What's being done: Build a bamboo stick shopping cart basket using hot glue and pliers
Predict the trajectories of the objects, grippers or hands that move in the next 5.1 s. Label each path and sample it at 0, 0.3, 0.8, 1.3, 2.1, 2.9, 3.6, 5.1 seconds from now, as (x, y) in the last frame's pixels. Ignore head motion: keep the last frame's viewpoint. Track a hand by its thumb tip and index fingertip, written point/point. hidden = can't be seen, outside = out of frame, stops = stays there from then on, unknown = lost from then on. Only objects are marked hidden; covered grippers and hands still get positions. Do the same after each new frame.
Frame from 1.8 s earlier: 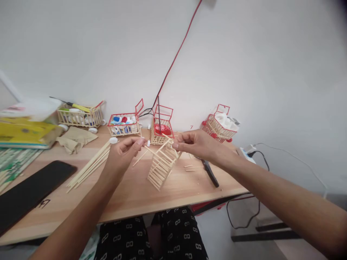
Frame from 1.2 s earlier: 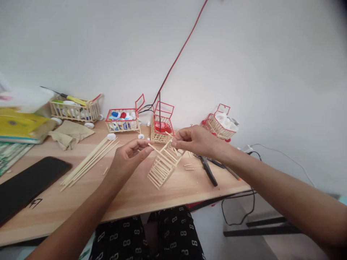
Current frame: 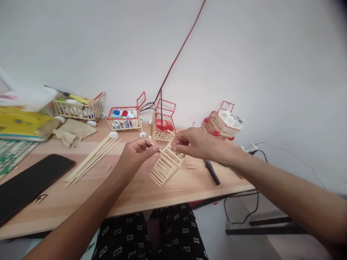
unpainted bamboo stick basket: (166, 162) (166, 163) (166, 164) (165, 164) (166, 164) (166, 164) (168, 159) (162, 148)
left hand: (160, 147)/(158, 149) (160, 147)/(157, 149) (159, 147)/(157, 149) (160, 147)/(157, 149) (160, 147)/(157, 149) (158, 147)/(156, 149) (156, 144)/(155, 148) (150, 162)/(143, 156)
right hand: (174, 148)/(175, 151) (173, 148)/(176, 152) (174, 147)/(176, 151) (174, 148)/(178, 150) (176, 148)/(179, 150) (174, 148)/(177, 149) (193, 130)/(191, 137) (179, 129)/(168, 132)

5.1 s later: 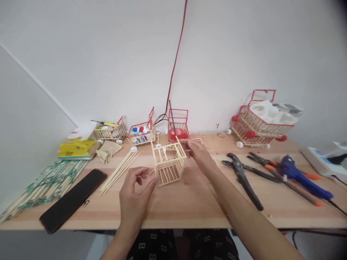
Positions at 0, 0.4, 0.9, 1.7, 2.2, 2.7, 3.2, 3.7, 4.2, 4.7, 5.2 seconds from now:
unpainted bamboo stick basket: (169, 162) (166, 160) (162, 161) (158, 160) (151, 160) (152, 163) (152, 164) (153, 164) (153, 163) (154, 163) (162, 165)
left hand: (155, 178)/(148, 172) (152, 165)/(150, 164) (148, 160)/(146, 152) (155, 169)/(157, 168) (149, 161)/(155, 166) (150, 161)/(156, 167) (151, 160)/(156, 163) (152, 160)/(155, 166) (152, 161)/(155, 166) (136, 163)/(140, 163) (156, 148)/(158, 147)
right hand: (187, 139)/(178, 143) (182, 149)/(176, 151) (177, 163)/(172, 164) (158, 146)/(171, 154) (158, 137)/(158, 140) (151, 152)/(152, 153) (151, 153)/(156, 154) (152, 152)/(157, 155) (151, 153)/(154, 154) (184, 132)/(184, 142) (171, 141)/(175, 153)

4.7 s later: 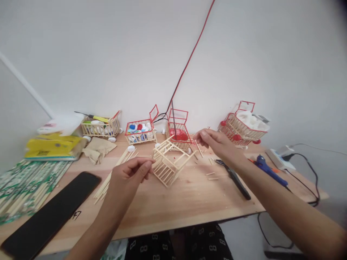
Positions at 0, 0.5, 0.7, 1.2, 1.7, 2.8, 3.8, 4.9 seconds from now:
unpainted bamboo stick basket: (171, 162) (179, 165) (179, 165) (177, 165) (178, 166) (176, 165) (172, 160) (172, 160)
short bamboo stick: (210, 174) (210, 174) (210, 174) (210, 174) (210, 174) (210, 174) (212, 172) (209, 160)
left hand: (151, 163)/(154, 163) (173, 147)/(174, 145) (174, 147)/(173, 148) (172, 146)/(171, 151) (173, 146)/(172, 155) (174, 146)/(172, 152) (216, 175)/(214, 182) (216, 163)/(216, 163)
right hand: (200, 132)/(196, 141) (189, 140)/(189, 152) (182, 147)/(194, 154) (175, 148)/(180, 155) (177, 150)/(187, 153) (176, 149)/(186, 153) (251, 173)/(247, 176) (269, 171)/(272, 168)

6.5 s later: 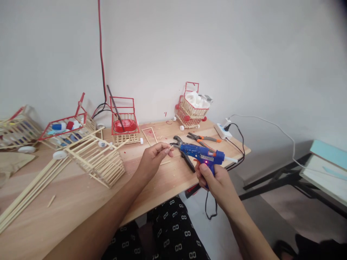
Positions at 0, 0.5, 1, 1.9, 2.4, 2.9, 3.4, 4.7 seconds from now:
blue hot glue gun: (203, 155) (204, 156) (203, 156) (202, 159) (211, 141) (208, 152) (191, 166) hidden
short bamboo stick: (169, 147) (169, 148) (168, 148) (165, 149) (167, 148) (161, 144) stops
left hand: (170, 149)/(173, 152) (170, 149)/(172, 152) (170, 149)/(172, 151) (168, 147)/(168, 150) (170, 149)/(169, 151) (163, 144)/(163, 146) (160, 140)/(159, 144) (163, 143)/(161, 147)
right hand: (199, 164)/(198, 172) (199, 163)/(202, 177) (198, 162)/(201, 176) (197, 167)/(192, 168) (209, 145)/(210, 141) (200, 158)/(196, 162) (183, 173)/(179, 173) unknown

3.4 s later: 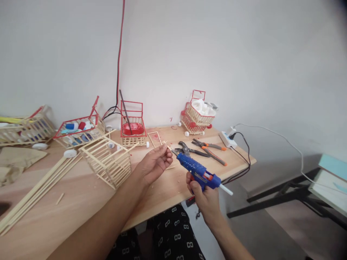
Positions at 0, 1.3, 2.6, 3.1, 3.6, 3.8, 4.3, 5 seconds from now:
blue hot glue gun: (200, 173) hidden hidden (217, 149) stops
short bamboo stick: (169, 148) (170, 147) (179, 159) (95, 134) (103, 141) (105, 142) (104, 142) (108, 144)
left hand: (169, 145)/(167, 149) (171, 148)/(169, 152) (184, 158)/(179, 163) (101, 141)/(97, 148) (104, 144)/(97, 151) (103, 144)/(95, 152) (103, 148)/(95, 155) (105, 151)/(99, 157)

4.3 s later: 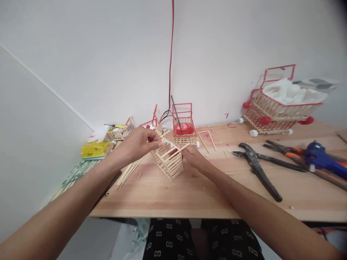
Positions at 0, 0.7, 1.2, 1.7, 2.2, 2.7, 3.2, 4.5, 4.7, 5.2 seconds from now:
right hand: (175, 145)/(170, 156) (174, 148)/(172, 160) (175, 152)/(179, 164) (174, 154)/(174, 165) (175, 154)/(168, 159) (174, 155)/(167, 160) (174, 155)/(166, 160) (173, 157)/(167, 162) (172, 158)/(167, 164) (172, 158)/(167, 165)

